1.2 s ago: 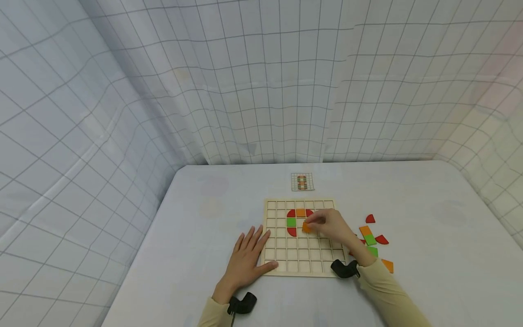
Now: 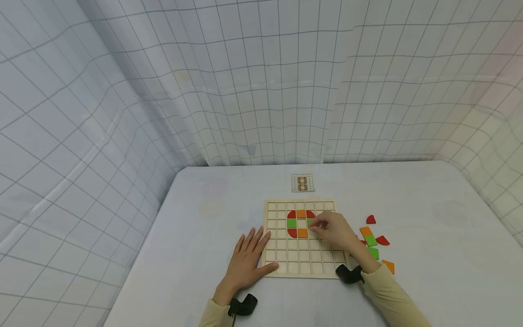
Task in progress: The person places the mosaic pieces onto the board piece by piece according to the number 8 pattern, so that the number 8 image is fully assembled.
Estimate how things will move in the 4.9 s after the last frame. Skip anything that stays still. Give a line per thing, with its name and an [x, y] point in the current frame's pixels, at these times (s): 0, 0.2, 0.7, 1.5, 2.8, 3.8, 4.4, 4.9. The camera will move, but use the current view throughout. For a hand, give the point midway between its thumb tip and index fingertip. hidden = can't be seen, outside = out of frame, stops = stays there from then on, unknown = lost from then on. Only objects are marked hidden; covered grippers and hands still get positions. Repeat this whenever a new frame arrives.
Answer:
red quarter-circle tile: [350, 239] [350, 239] [350, 239] [352, 235] [340, 231] [315, 232] stops
right hand: [302, 229] [312, 225] [335, 231] [338, 237] [328, 229] [308, 230] stops

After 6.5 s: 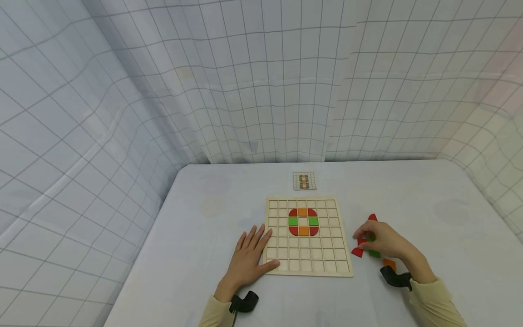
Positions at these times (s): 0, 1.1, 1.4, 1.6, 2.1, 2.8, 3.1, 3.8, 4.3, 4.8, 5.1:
red quarter-circle tile: [361, 242] [362, 241] [361, 239] [361, 232] [333, 232] [296, 237] [294, 241] stops
right hand: [347, 243] [352, 243] [354, 240] [351, 233] [325, 231] [289, 237] [287, 240] [287, 242] [291, 240] [333, 222] [356, 225]

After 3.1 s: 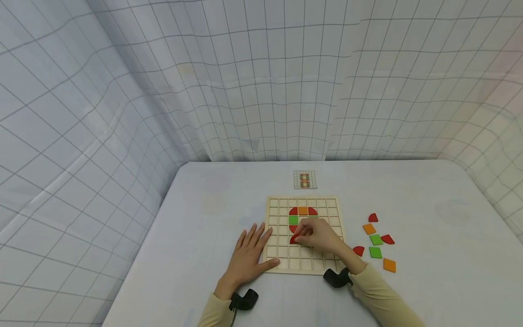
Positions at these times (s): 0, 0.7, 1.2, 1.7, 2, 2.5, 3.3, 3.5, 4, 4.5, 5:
orange square tile: [369, 229] [369, 229] [369, 229] [368, 228] [368, 228] [368, 228] [368, 229] [367, 229] [361, 226] [333, 231] [314, 239]
right hand: [287, 239] [287, 241] [291, 239] [333, 221] [356, 224] [365, 229] [360, 234] [360, 233] [354, 228] [327, 230] [306, 236]

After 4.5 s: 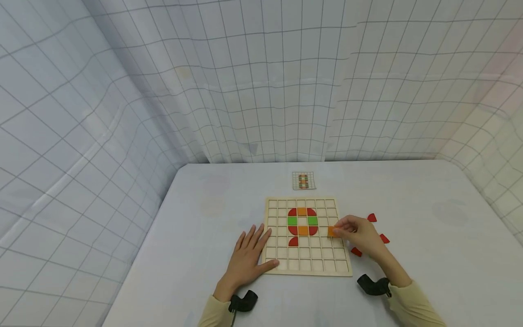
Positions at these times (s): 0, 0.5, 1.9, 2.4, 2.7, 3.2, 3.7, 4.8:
orange square tile: [333, 232] [313, 239] [304, 241] stops
red quarter-circle tile: [372, 218] [372, 218] [372, 218] [372, 218] [372, 219] [371, 221] [368, 226] [337, 229]
right hand: [326, 230] [305, 237] [305, 235] [352, 216] [360, 219] [359, 223] [357, 228] [325, 226]

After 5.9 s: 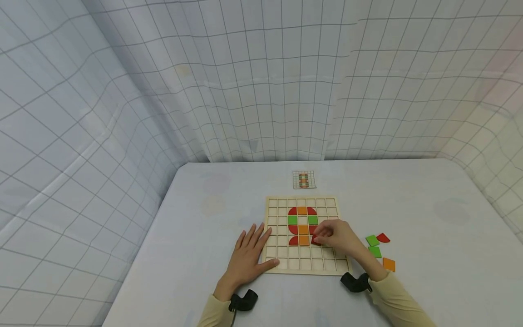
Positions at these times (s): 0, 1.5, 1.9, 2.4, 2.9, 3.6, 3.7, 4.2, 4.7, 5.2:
green square tile: [372, 241] hidden [372, 241] [371, 239] [373, 240] [375, 242] [375, 242] [371, 238] [341, 237] [310, 246]
right hand: [306, 238] [346, 238] [359, 243] [360, 240] [362, 242] [364, 244] [364, 244] [361, 239] [331, 236] [303, 246]

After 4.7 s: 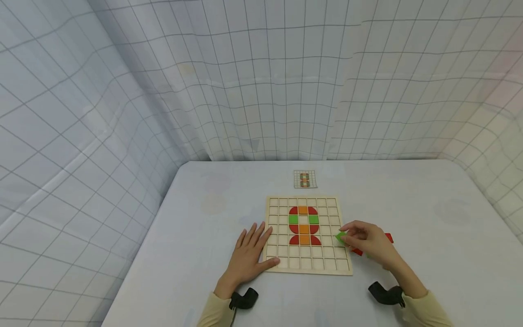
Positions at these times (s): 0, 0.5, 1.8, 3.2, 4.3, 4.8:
green square tile: [342, 237] [311, 246] [294, 250] stops
right hand: [332, 236] [304, 246] [287, 249] [323, 246] [349, 251] [347, 249]

